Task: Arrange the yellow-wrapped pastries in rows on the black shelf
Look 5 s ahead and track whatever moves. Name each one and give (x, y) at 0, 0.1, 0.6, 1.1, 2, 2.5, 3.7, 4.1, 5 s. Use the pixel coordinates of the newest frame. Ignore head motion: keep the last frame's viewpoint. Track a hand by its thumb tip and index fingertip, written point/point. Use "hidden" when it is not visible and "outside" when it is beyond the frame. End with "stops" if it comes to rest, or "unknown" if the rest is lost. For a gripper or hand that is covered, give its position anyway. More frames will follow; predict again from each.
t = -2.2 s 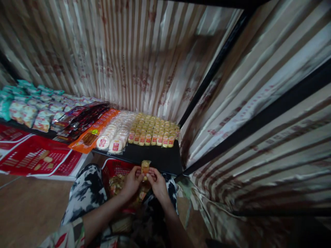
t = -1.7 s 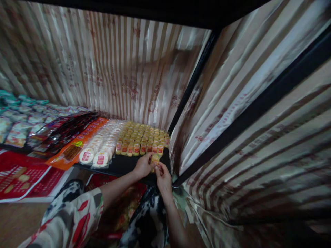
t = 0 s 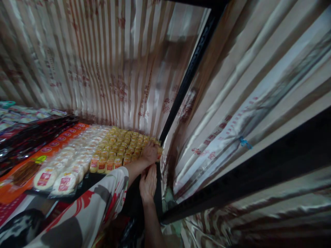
yellow-wrapped pastry: hidden hidden hidden hidden hidden (87, 237) (131, 173) (153, 158) (157, 154)
left hand: (157, 154)/(159, 150) (157, 154)/(159, 150) (156, 155)/(159, 152) (86, 236)/(97, 236) outside outside (125, 176)/(127, 164) (151, 158)/(154, 148) unknown
right hand: (145, 173)/(152, 164) (145, 172)/(153, 164) (146, 172)/(153, 163) (127, 192)/(130, 180) outside (93, 231)/(92, 223) (145, 181)/(151, 170) (145, 174)/(150, 165) (152, 173)/(159, 165)

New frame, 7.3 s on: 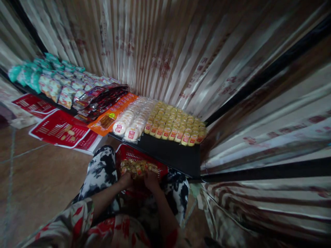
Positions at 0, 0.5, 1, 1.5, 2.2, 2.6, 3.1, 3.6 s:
yellow-wrapped pastry: hidden hidden hidden hidden (143, 166) (151, 167) (158, 161) (169, 156)
left hand: (133, 179)/(134, 180) (137, 174)/(139, 171) unknown
right hand: (145, 175)/(141, 173) (142, 174)/(138, 173) (138, 178)/(134, 175) (141, 171)/(138, 168) (150, 170)/(148, 166) (159, 165)/(155, 170) (173, 162)/(168, 161) (182, 161)/(179, 158)

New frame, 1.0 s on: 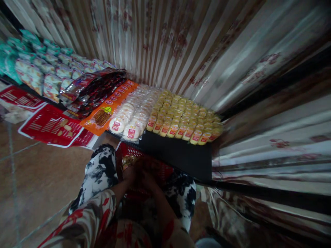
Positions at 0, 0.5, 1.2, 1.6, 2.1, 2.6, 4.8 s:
yellow-wrapped pastry: hidden hidden (146, 168) (156, 171) (165, 164) (179, 157) (217, 138)
right hand: (141, 178)/(137, 173) (143, 171)/(141, 167) (154, 178)/(152, 170) (166, 172)/(160, 177) (183, 170)/(176, 165) (193, 167)/(188, 161) (207, 152)/(208, 143)

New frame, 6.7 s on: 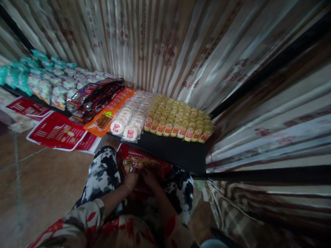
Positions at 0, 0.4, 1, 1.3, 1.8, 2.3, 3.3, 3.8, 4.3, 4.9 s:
yellow-wrapped pastry: hidden (145, 168) (159, 165) (167, 163) (176, 158) (187, 152) (205, 141) (203, 139) (205, 137) (205, 136)
left hand: (136, 177)/(139, 173) (138, 172)/(143, 164) (151, 171)/(155, 159) (162, 167)/(164, 154) (171, 160)/(171, 156) (188, 159)/(194, 149) (208, 144)/(209, 139) unknown
right hand: (142, 171)/(139, 170) (151, 172)/(149, 166) (171, 171)/(167, 164) (178, 166)/(173, 167) (189, 165)/(185, 160) (194, 159)/(196, 150) (202, 156)/(208, 146) (198, 152)/(200, 144) (196, 151)/(203, 143) (196, 151)/(200, 145)

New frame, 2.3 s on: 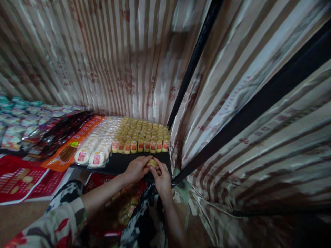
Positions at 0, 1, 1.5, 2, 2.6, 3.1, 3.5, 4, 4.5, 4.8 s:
yellow-wrapped pastry: (152, 163) (167, 149) (167, 148) (167, 146) (167, 144) (165, 149) stops
left hand: (148, 168)/(152, 158) (166, 151)/(167, 147) unknown
right hand: (152, 166)/(154, 159) (164, 163)/(167, 152) (162, 160)/(163, 153) stops

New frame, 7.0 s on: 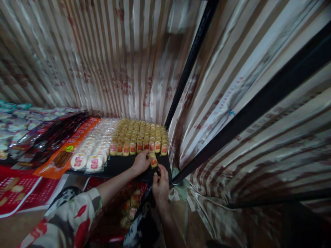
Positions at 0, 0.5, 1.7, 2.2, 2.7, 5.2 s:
yellow-wrapped pastry: (153, 160) (166, 151) (164, 152) (164, 151) (164, 151) (162, 147)
left hand: (151, 158)/(152, 154) (164, 153)/(166, 149) (158, 166)/(164, 161) unknown
right hand: (158, 173)/(158, 165) (162, 167)/(165, 156) (161, 164)/(162, 153) (163, 163)/(163, 154) (166, 159)/(168, 152) unknown

